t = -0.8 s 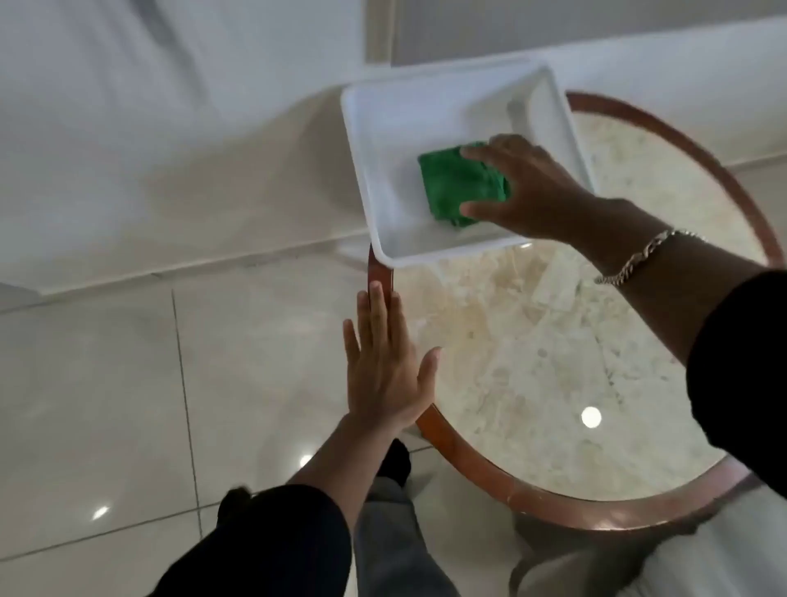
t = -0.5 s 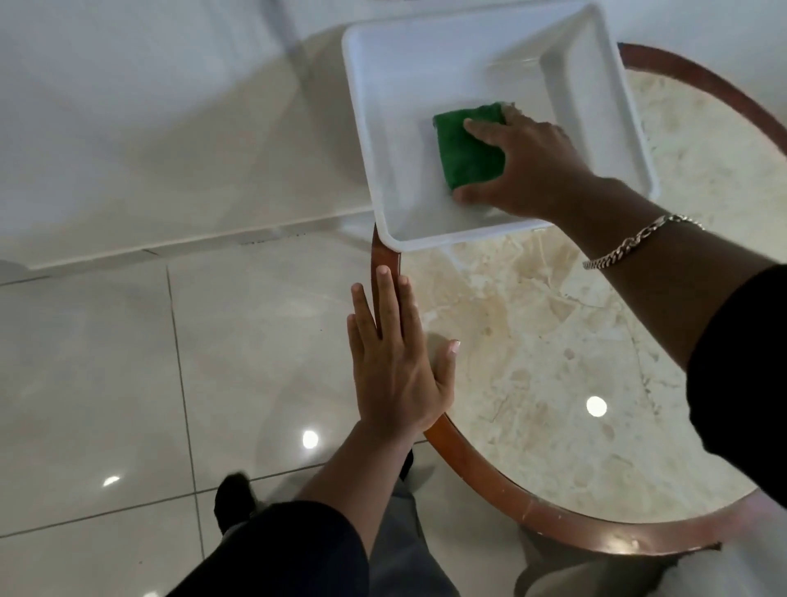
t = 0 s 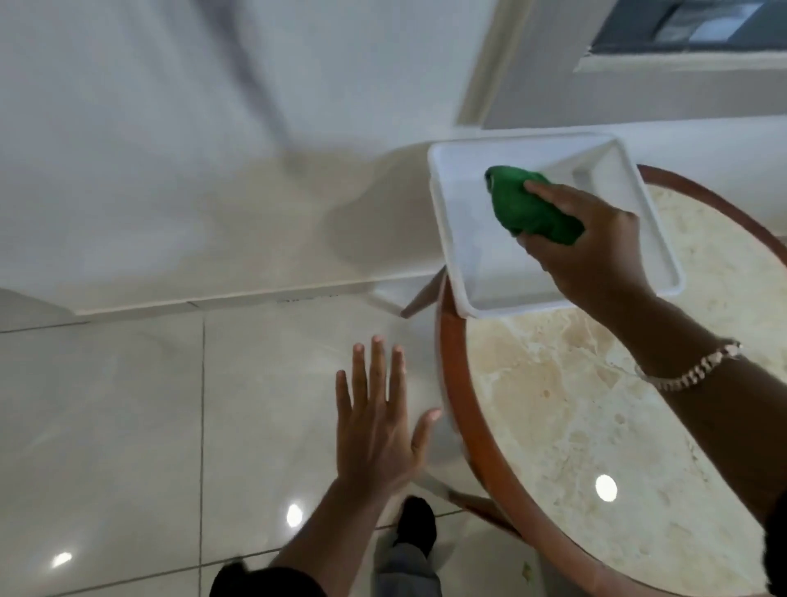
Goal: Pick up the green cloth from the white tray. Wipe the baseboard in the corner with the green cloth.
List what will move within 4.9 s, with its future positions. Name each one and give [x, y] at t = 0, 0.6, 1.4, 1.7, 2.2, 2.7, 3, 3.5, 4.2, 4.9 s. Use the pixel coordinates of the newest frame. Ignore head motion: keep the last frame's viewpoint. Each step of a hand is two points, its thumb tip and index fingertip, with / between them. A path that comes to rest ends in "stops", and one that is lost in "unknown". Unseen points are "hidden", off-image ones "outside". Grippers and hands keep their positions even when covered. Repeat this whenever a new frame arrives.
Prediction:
green cloth: [530, 206] [303, 367] [324, 327] [345, 315] [343, 310] [341, 309] [284, 314] [304, 314] [271, 315] [276, 313]
left hand: [434, 406]/[396, 350] [226, 417]/[206, 373] [257, 375]/[246, 350] [258, 375]/[247, 349] [258, 375]/[247, 349] [258, 374]/[247, 348] [257, 370]/[244, 345] [247, 375]/[237, 348] stops
right hand: [523, 234]/[533, 178] [301, 384]/[304, 352] [304, 334]/[310, 315] [329, 314]/[339, 304] [331, 312]/[337, 300] [330, 313]/[334, 301] [274, 322]/[276, 312] [291, 323]/[294, 309] [260, 332]/[261, 323] [269, 320]/[265, 310]

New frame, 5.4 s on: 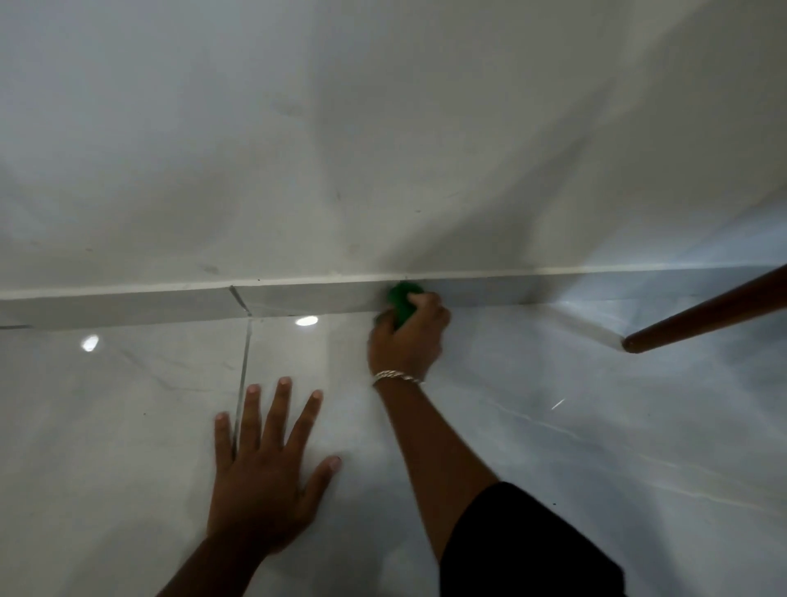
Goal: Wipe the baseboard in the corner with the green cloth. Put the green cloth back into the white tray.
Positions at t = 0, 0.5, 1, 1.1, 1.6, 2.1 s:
green cloth: [406, 305] [466, 317] [356, 330] [343, 331] [404, 428] hidden
left hand: [334, 460]/[314, 398] [332, 461]/[312, 399] [332, 461]/[313, 398] [332, 457]/[312, 396] [305, 308]/[402, 368] unknown
right hand: [392, 314]/[408, 301] [466, 334]/[460, 317] [336, 341]/[329, 332] [327, 334]/[315, 326] [381, 407]/[381, 349] unknown

